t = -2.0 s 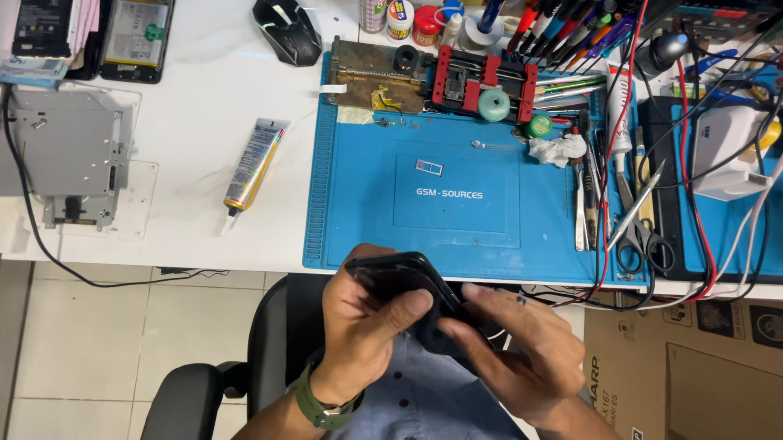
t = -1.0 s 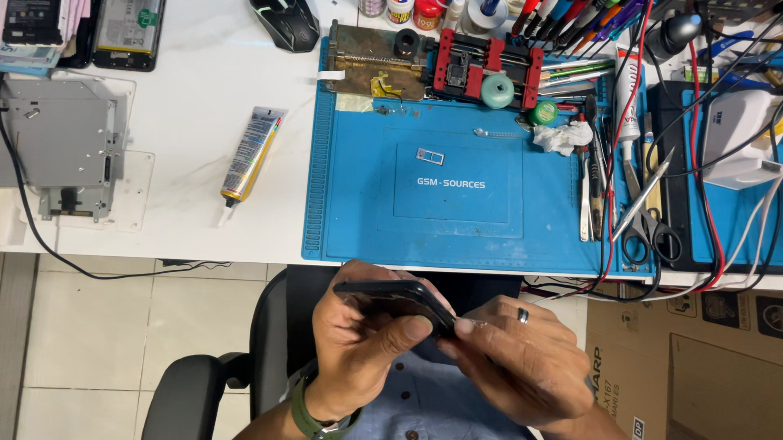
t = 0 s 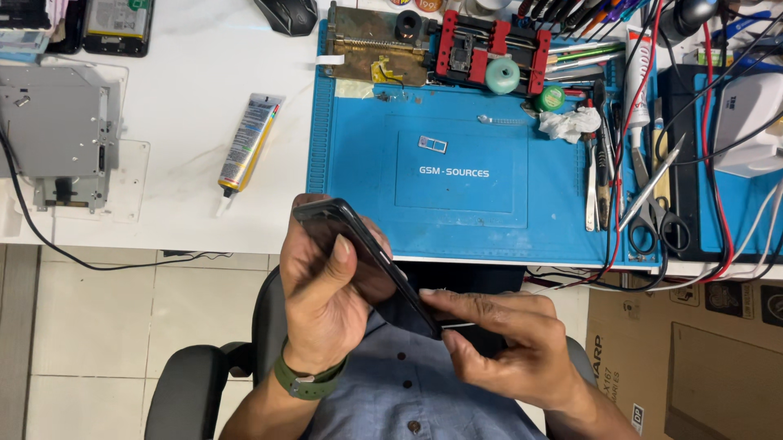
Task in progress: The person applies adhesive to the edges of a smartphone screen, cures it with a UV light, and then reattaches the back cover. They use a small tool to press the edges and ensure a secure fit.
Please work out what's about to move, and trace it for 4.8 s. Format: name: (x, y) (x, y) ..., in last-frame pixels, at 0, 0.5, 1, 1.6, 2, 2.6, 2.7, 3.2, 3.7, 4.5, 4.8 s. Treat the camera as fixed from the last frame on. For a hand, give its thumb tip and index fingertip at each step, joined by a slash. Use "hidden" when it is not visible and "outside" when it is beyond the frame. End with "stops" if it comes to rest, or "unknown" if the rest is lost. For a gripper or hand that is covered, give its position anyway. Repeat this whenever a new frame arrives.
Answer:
smartphone body with yellow-edged battery: (367, 266) (359, 261) (363, 264) (368, 259) (371, 258) (376, 269) (378, 271) (379, 268) (380, 268) (393, 274) (395, 281)
black phone back cover: (384, 259) (377, 255) (393, 262) (399, 256) (400, 256) (396, 266) (392, 267) (396, 266) (415, 264) (433, 272) (434, 282)
left hand: (347, 241)/(336, 211) (334, 231)/(334, 215) (354, 246)/(334, 221) (362, 226)/(346, 211) (361, 224)/(347, 210) (361, 226)/(362, 219) (359, 227)/(368, 224) (362, 225)/(371, 216) (376, 230)/(363, 218) (402, 247)/(378, 231) (410, 259)/(387, 242)
right hand: (444, 331)/(437, 299) (433, 334)/(428, 296) (428, 331)/(421, 298) (427, 337)/(421, 296) (431, 338)/(425, 298) (440, 342)/(426, 313) (433, 356)/(422, 318) (432, 360)/(427, 316) (450, 345)/(428, 309) (448, 349)/(427, 329) (447, 338)/(434, 332)

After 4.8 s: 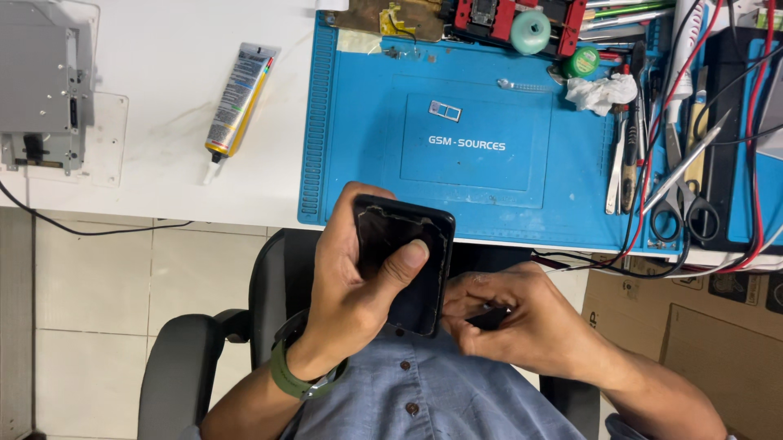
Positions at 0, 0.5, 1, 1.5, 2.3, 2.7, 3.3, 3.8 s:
smartphone body with yellow-edged battery: (403, 264) (419, 291) (417, 293) (410, 302) (416, 322) (422, 338) (369, 152) (365, 134)
black phone back cover: (445, 268) (457, 297) (455, 299) (448, 307) (424, 308) (434, 326) (372, 144) (392, 127)
left hand: (422, 244)/(396, 222) (436, 274)/(411, 253) (438, 278)/(407, 260) (431, 290)/(401, 270) (430, 332)/(404, 316) (425, 358)/(417, 311) (404, 149)/(368, 122) (431, 146)/(287, 56)
right hand: (455, 325)/(442, 319) (481, 284)/(449, 259) (478, 284)/(452, 267) (461, 290)/(441, 267) (473, 330)/(452, 313) (479, 361)/(425, 321) (446, 226)/(456, 184) (440, 225)/(437, 191)

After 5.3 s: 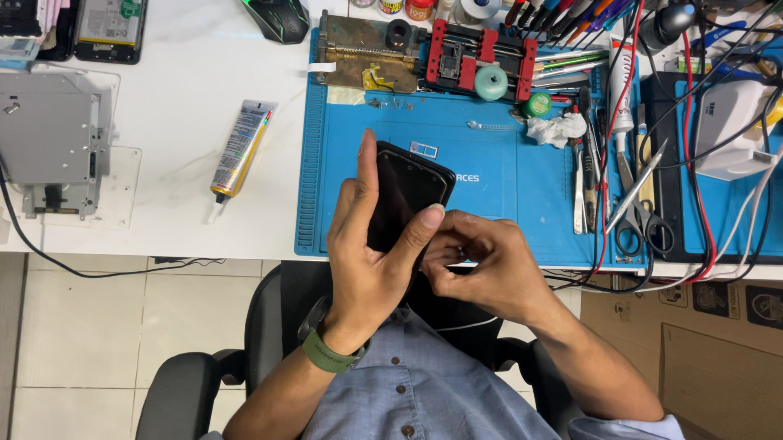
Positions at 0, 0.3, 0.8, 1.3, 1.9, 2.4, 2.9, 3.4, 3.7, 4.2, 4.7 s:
smartphone body with yellow-edged battery: (405, 203) (405, 205) (421, 215) (419, 225) (389, 184) (387, 186) (340, 205) (379, 257) (354, 218) (360, 182) (351, 186)
black phone back cover: (438, 211) (437, 210) (457, 217) (447, 207) (409, 186) (411, 170) (457, 149) (399, 176) (439, 186) (470, 257) (491, 250)
left hand: (433, 210)/(364, 138) (432, 209)/(366, 138) (451, 224)/(391, 153) (451, 251)/(414, 171) (406, 150)/(370, 116) (391, 153)/(361, 119) (334, 175)/(347, 148) (376, 230)/(392, 216) (362, 193)/(333, 158) (381, 177)/(343, 128) (412, 284)/(437, 277)
right hand: (432, 266)/(417, 239) (438, 268)/(422, 244) (455, 242)/(470, 245) (483, 238)/(459, 202) (424, 268)/(426, 221) (442, 245)/(437, 207) (514, 202)/(499, 170) (458, 202)/(443, 180) (494, 186)/(486, 169) (582, 294)/(610, 300) (527, 357)/(639, 281)

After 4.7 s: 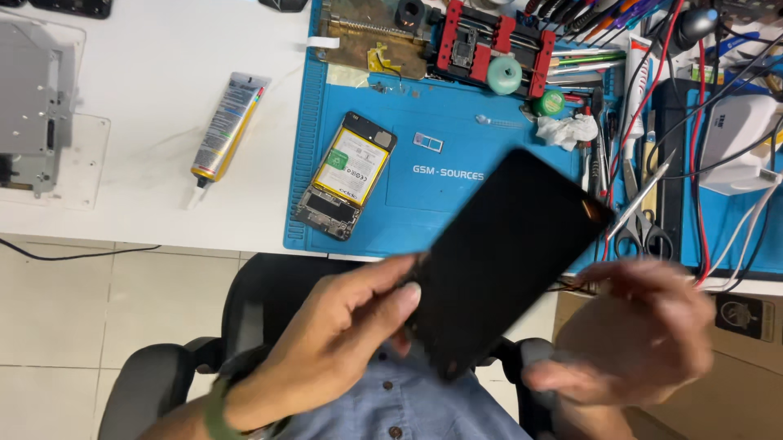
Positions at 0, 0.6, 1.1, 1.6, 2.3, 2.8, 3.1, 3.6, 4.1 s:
black phone back cover: (504, 262) (486, 317) (439, 262) (453, 268) (458, 247) (462, 256) (465, 259) stops
left hand: (416, 295)/(441, 285) (410, 273)/(450, 281) (447, 294)/(410, 199) (428, 257)/(424, 183) (458, 276)/(443, 191) (471, 287)/(451, 195) (473, 291)/(455, 195) stops
right hand: (533, 377)/(669, 309) (556, 314)/(529, 297) (456, 292)/(457, 277) (506, 314)/(484, 277) (510, 281)/(512, 238) (481, 240)/(455, 217) (473, 238)/(459, 218) (470, 233)/(460, 210) (477, 236)/(465, 218)

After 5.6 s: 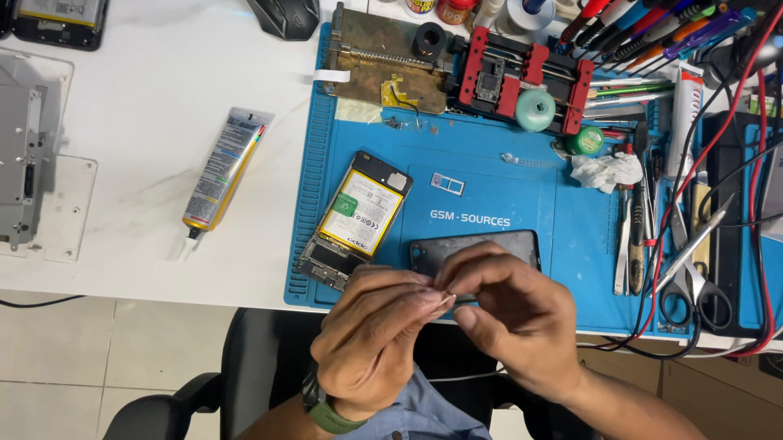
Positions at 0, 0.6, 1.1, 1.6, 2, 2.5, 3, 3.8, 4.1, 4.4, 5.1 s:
thin silvery button strip: (460, 301) (454, 313) (432, 297) hidden hidden hidden hidden hidden hidden (473, 329) (461, 313)
small bent black strip: (406, 100) (406, 100) (406, 100) (406, 100) (404, 106) (407, 103) (402, 104) (428, 128) (539, 221) (511, 357) (481, 360)
left hand: (442, 300)/(435, 295) (443, 328)/(442, 303) (422, 298)/(429, 294) (358, 140)/(360, 139) (364, 133)/(370, 123) (363, 135)/(375, 122) (366, 134)/(372, 123) (347, 128)/(371, 116) (411, 184)/(419, 171) (459, 339)/(461, 332) (452, 324)/(452, 308)
right hand: (460, 312)/(455, 293) (468, 317)/(464, 305) (438, 305)/(446, 292) (421, 124)/(421, 97) (417, 115)/(419, 107) (421, 112)/(408, 101) (419, 101)/(406, 97) (447, 130)/(441, 134) (563, 232)/(557, 241) (535, 363)/(539, 356) (494, 372)/(500, 359)

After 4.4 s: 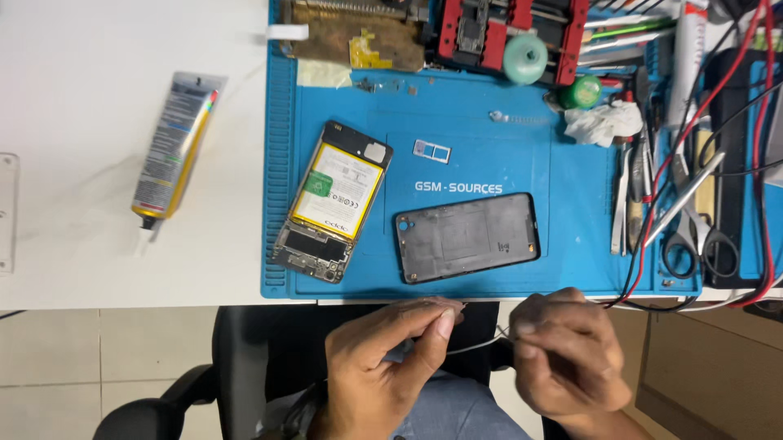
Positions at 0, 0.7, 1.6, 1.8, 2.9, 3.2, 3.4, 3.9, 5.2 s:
thin silvery button strip: (461, 308) (449, 289) (461, 302) (461, 302) (459, 300) (458, 300) (459, 300) (325, 92) (343, 24)
small bent black strip: (504, 332) (471, 331) (481, 330) (480, 329) (480, 329) (479, 329) (487, 331) (401, 84) (363, 33)
left hand: (447, 320)/(449, 311) (440, 301)/(439, 285) (453, 313)/(448, 298) (451, 312)/(449, 298) (448, 309)/(449, 294) (449, 307)/(448, 295) (448, 311)/(449, 295) (312, 111)/(319, 108) (328, 36)/(336, 52)
right hand: (529, 336)/(533, 328) (487, 344)/(492, 331) (499, 339)/(502, 331) (497, 336)/(502, 330) (495, 338)/(501, 331) (496, 341)/(501, 332) (503, 341)/(511, 337) (439, 83)/(427, 87) (394, 34)/(374, 38)

